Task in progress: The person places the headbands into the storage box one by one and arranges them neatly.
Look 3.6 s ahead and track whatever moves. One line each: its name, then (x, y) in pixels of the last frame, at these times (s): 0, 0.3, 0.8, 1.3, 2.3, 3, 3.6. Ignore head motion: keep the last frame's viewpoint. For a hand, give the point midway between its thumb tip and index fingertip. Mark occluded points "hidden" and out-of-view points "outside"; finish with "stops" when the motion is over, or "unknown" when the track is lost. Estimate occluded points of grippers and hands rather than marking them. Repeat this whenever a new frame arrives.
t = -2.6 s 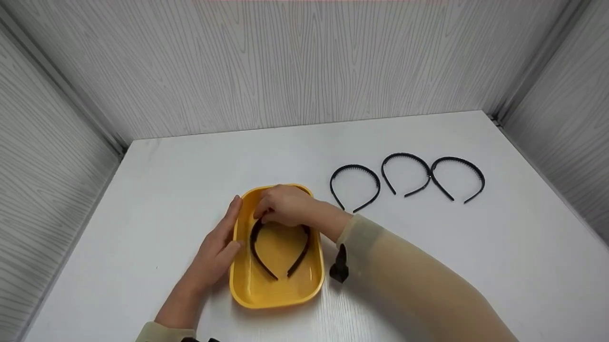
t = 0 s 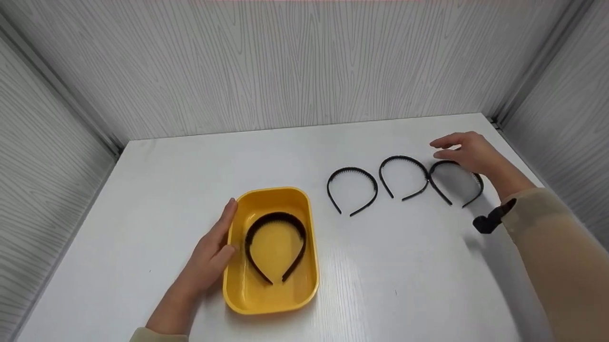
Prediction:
right hand: (428, 145) (432, 150) (435, 156) (432, 158) (434, 159) (438, 161) (430, 151)

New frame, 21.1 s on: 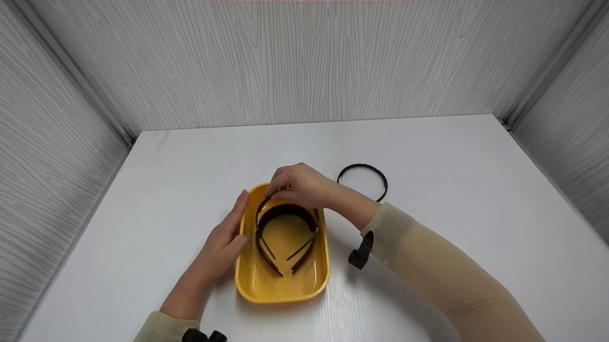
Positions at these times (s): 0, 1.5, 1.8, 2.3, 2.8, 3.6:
black toothed headband: (286, 225) (286, 237) stops
right hand: (264, 193) (262, 205) stops

